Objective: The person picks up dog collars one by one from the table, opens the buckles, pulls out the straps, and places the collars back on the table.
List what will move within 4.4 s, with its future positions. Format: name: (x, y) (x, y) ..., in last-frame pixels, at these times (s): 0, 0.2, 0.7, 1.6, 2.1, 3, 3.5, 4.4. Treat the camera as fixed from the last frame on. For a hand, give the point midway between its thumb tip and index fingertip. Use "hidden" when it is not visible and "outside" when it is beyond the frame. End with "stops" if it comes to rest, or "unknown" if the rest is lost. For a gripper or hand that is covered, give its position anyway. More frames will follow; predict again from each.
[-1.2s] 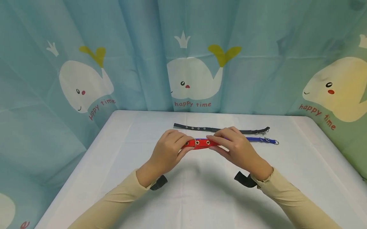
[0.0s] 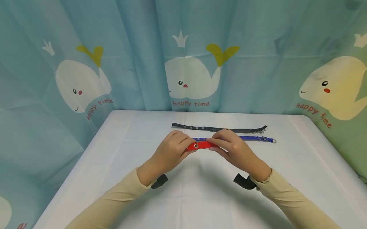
left hand: (195, 147) (198, 148) (200, 151) (199, 149) (187, 141) (198, 148) (193, 149) (199, 149)
right hand: (208, 146) (203, 148) (203, 151) (203, 149) (215, 150) (209, 148) (213, 149) (212, 149)

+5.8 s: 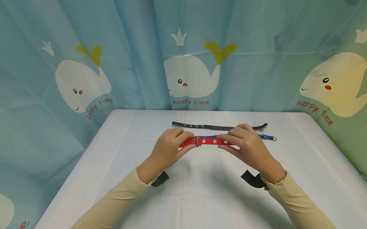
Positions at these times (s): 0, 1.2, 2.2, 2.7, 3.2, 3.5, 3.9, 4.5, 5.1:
right hand: (218, 143) (217, 143) (219, 138) (221, 140) (214, 147) (215, 145) (222, 142) (213, 145) (209, 146)

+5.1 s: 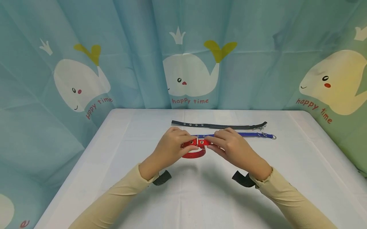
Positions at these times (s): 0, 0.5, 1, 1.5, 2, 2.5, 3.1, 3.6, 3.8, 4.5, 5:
red dog collar: (197, 146) (204, 144) (203, 142) (197, 141) (198, 142) (200, 144) (201, 146) (201, 148) stops
left hand: (197, 145) (192, 143) (191, 142) (189, 142) (191, 144) (199, 143) (200, 143) (200, 144) stops
right hand: (208, 145) (217, 138) (216, 139) (217, 140) (217, 141) (209, 143) (212, 145) (212, 145) (214, 145) (207, 147) (209, 146)

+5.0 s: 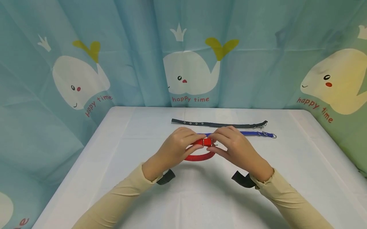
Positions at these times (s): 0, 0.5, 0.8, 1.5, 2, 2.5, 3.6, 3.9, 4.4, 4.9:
red dog collar: (201, 149) (201, 147) (201, 150) (199, 151) (204, 162) (208, 155) (201, 142) (195, 140) (186, 135) (189, 134)
left hand: (203, 143) (203, 143) (203, 146) (201, 145) (201, 140) (202, 176) (185, 146) (175, 140) (167, 133) (167, 139)
right hand: (209, 146) (207, 146) (206, 147) (212, 152) (209, 152) (216, 142) (225, 145) (220, 144) (222, 142) (234, 138)

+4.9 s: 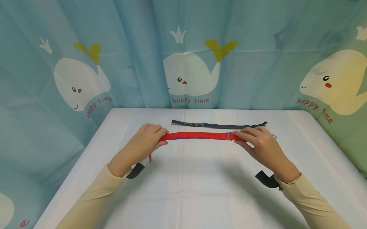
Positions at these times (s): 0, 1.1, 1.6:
red dog collar: (189, 135) (218, 148) (218, 146)
left hand: (167, 140) (177, 151) (176, 150)
right hand: (234, 139) (267, 145) (266, 145)

